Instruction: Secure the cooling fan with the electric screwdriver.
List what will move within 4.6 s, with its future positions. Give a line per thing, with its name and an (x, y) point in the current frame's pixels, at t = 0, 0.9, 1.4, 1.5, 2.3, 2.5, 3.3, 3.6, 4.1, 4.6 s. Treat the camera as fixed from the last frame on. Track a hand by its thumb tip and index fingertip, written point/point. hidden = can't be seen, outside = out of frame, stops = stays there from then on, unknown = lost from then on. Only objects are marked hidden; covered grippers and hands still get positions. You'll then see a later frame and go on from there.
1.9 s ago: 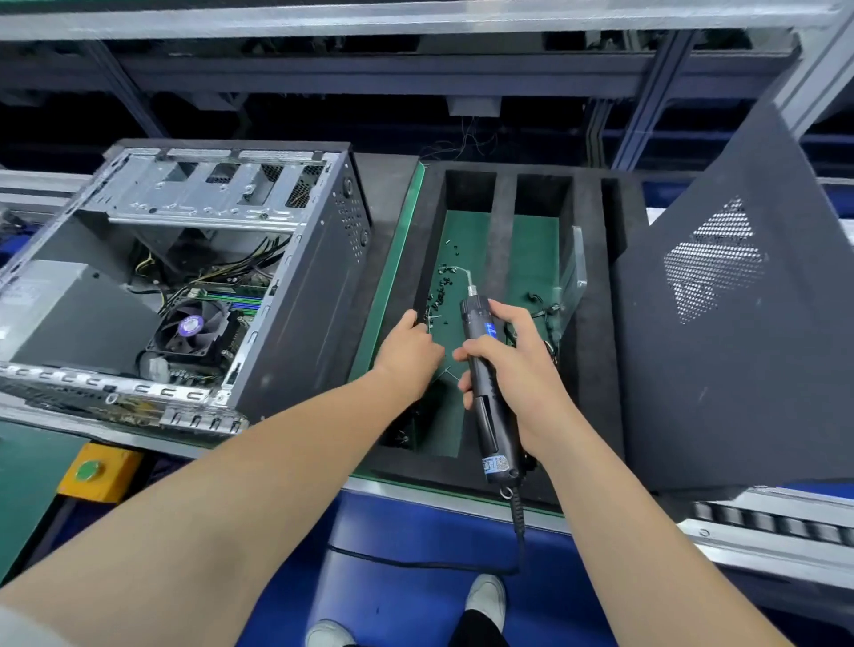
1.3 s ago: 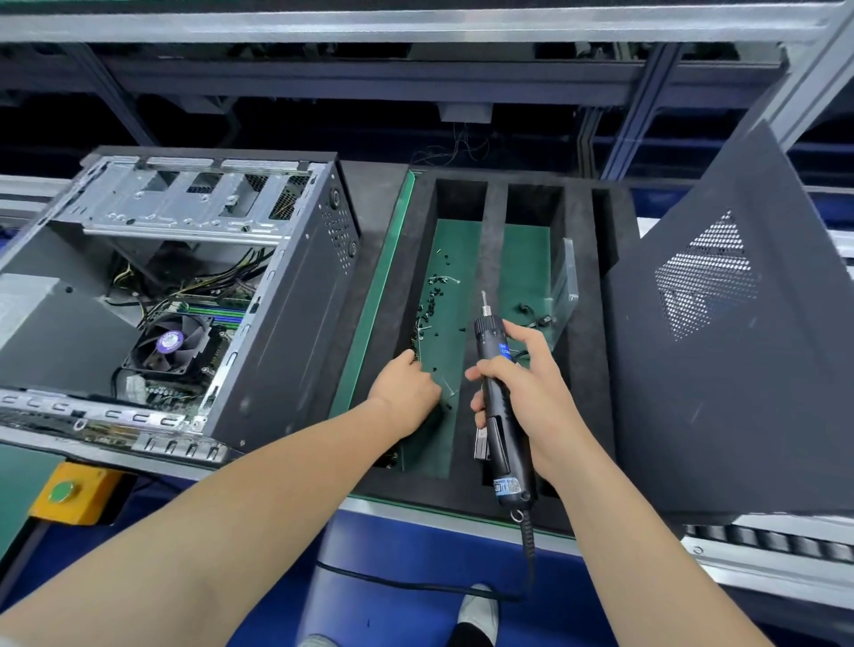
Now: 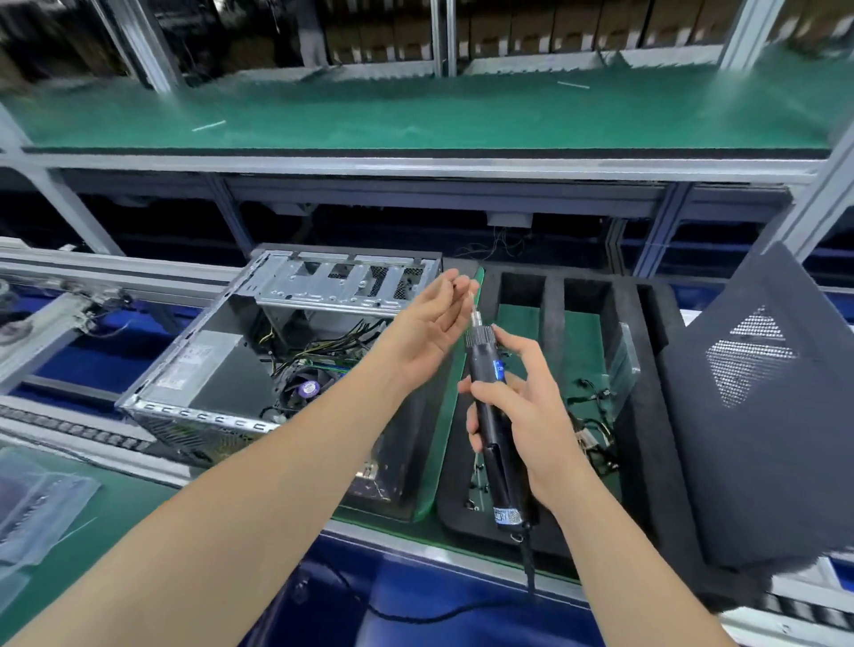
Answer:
black electric screwdriver: (495, 424) (370, 451) (537, 421) (543, 427) (524, 427) (521, 428) (525, 429) stops
left hand: (449, 283)/(457, 279) (328, 309)/(342, 310) (497, 422)/(491, 418) (498, 428)/(493, 426) (443, 410)/(466, 393) (444, 409)/(467, 392) (443, 406)/(463, 394) (441, 404)/(461, 392) (442, 402)/(459, 387) (495, 396)/(490, 394)
right hand: (466, 388)/(484, 332) (351, 408)/(382, 355) (517, 395)/(537, 360) (520, 400)/(535, 365) (514, 400)/(531, 363) (507, 404)/(522, 365) (516, 407)/(532, 367) (523, 398)/(544, 365) stops

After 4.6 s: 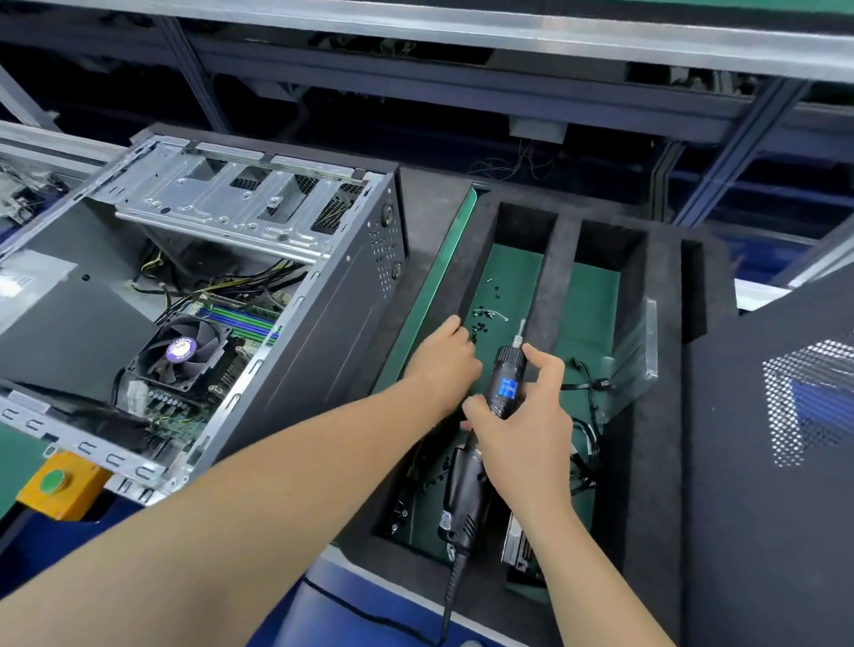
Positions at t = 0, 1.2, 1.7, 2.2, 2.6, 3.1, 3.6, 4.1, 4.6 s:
black electric screwdriver: (483, 442) (496, 457) (262, 585) outside outside outside (31, 602) outside outside
small black screw: hidden hidden (274, 232) outside outside outside (62, 380) (38, 394) outside
left hand: (459, 376)/(454, 371) (475, 246)/(488, 247) (249, 243)/(304, 214) outside outside outside/(4, 303) (118, 373)/(136, 341) (154, 345)/(182, 309) (71, 386)/(111, 390)
right hand: (475, 402)/(517, 352) (465, 402)/(502, 307) (231, 489)/(226, 332) outside outside outside/(5, 485) (12, 503)/(88, 454) outside/(71, 467) outside/(20, 478)

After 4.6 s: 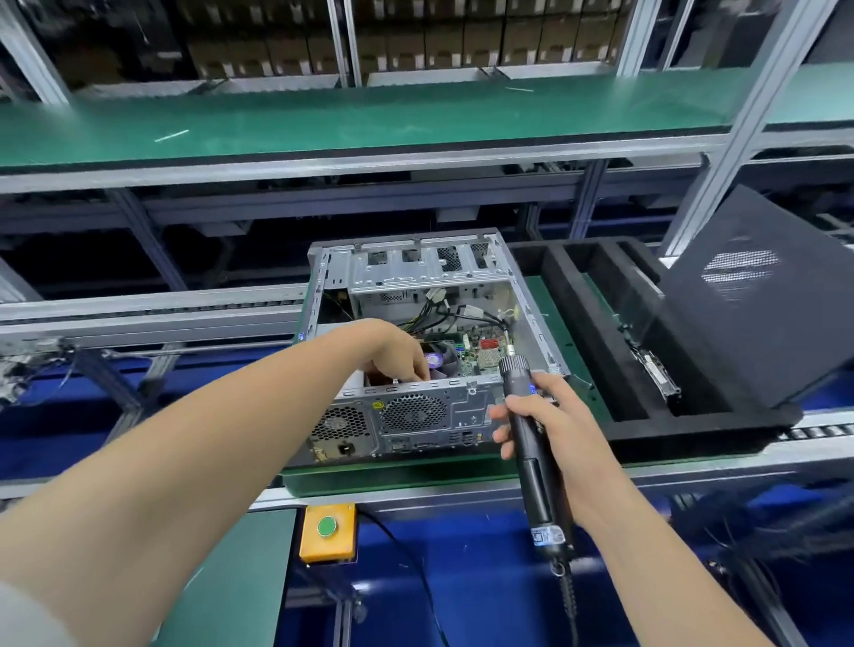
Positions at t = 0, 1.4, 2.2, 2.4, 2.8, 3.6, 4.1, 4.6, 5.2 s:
black electric screwdriver: (532, 454) (407, 564) (389, 548) (390, 548) (385, 546) stops
small black screw: (507, 335) (381, 425) (369, 417) (368, 417) (368, 416) (368, 411) stops
left hand: (421, 381)/(423, 389) (395, 376)/(417, 384) (385, 373)/(405, 381) (379, 373)/(405, 380) (371, 374)/(399, 380) (371, 364)/(395, 367) (375, 366)/(399, 369) (376, 374)/(383, 383) (373, 368)/(381, 362)
right hand: (503, 404)/(516, 374) (376, 552)/(388, 475) (359, 577)/(381, 444) (359, 575)/(379, 444) (355, 576)/(376, 446) (351, 571)/(378, 437) (351, 571)/(376, 438) (350, 574)/(372, 437) (353, 572)/(380, 436)

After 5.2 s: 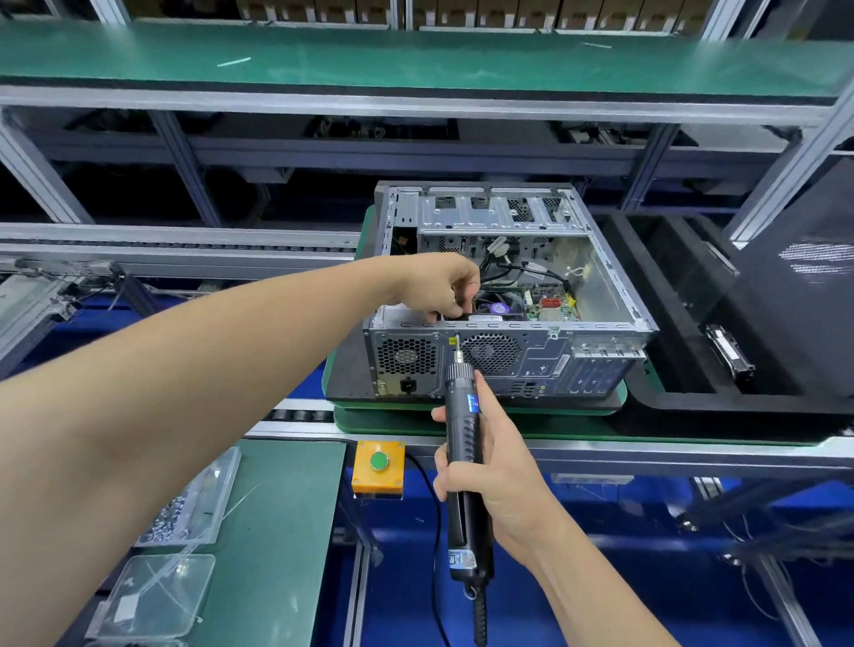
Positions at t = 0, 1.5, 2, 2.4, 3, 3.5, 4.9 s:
black case cooling fan: (483, 324) (488, 315) (489, 319) (486, 323) (490, 347) stops
left hand: (449, 305)/(460, 299) (448, 295)/(466, 309) (471, 310)/(454, 310) (471, 311)/(452, 309) (461, 311)/(451, 316) (459, 314)/(451, 317) (473, 315)/(468, 327)

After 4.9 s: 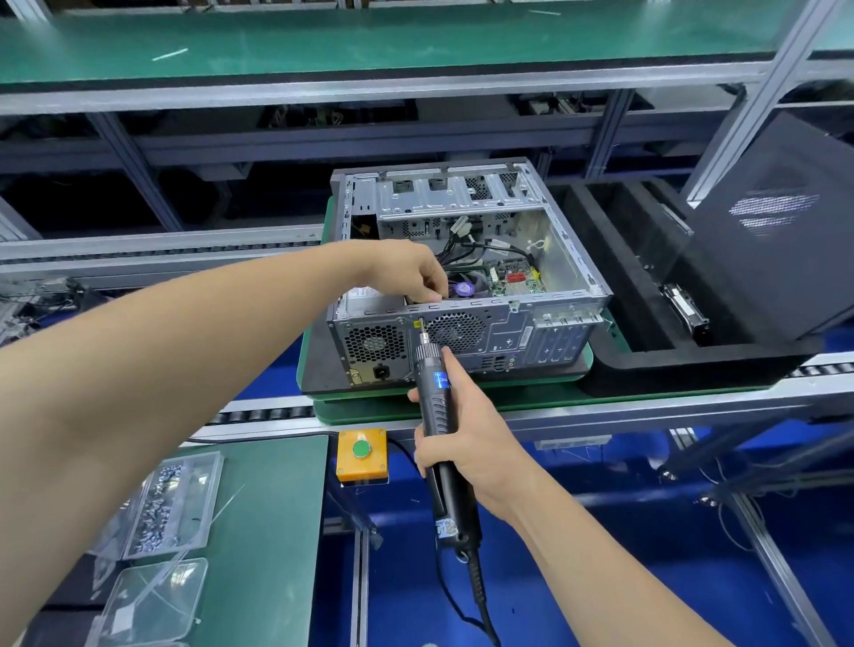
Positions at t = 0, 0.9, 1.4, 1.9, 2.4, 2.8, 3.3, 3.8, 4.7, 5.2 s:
black electric screwdriver: (444, 440) (442, 442) (443, 442) (452, 451) (482, 434) (595, 372) (755, 323) (736, 294) (715, 276) (713, 240)
left hand: (436, 297)/(432, 309) (431, 296)/(426, 307) (431, 297)/(425, 304) (434, 296)/(435, 303) (433, 298)/(436, 307) (538, 219)/(546, 224) (644, 253)/(656, 254) (592, 276)/(601, 279) (641, 224)/(636, 222) (680, 134)/(679, 132)
right hand: (412, 465)/(432, 348) (410, 462)/(431, 343) (409, 464)/(431, 345) (416, 461)/(435, 352) (447, 435)/(455, 336) (558, 356)/(579, 281) (731, 306)/(736, 268) (717, 276)/(713, 250) (704, 256)/(702, 227) (703, 221)/(703, 158)

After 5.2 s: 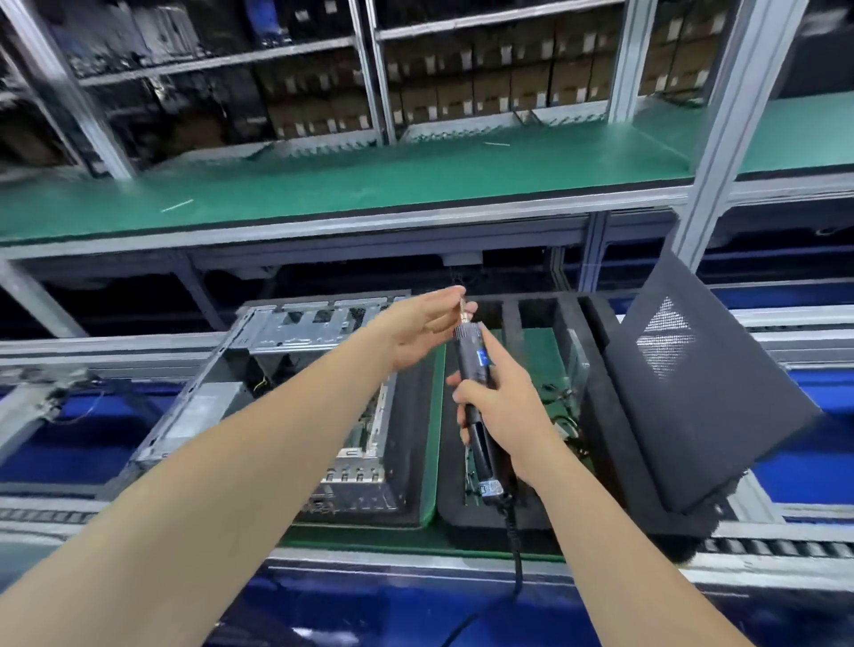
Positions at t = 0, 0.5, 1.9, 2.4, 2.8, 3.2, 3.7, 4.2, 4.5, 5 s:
black electric screwdriver: (482, 407) (348, 457) (207, 627) (215, 620) (210, 621) (210, 619) (213, 620) (215, 621) (215, 619) (208, 615)
small black screw: (462, 295) (296, 346) (210, 493) (220, 488) stops
left hand: (460, 297)/(466, 293) (301, 346)/(316, 337) (257, 440)/(278, 449) (258, 441)/(273, 453) (258, 477)/(274, 449) stops
right hand: (461, 389)/(479, 321) (310, 436)/(326, 352) outside/(236, 506) (173, 646)/(243, 501) outside/(242, 503) (163, 646)/(240, 502) outside/(243, 504) outside/(241, 502) outside/(241, 502) (162, 639)/(241, 496)

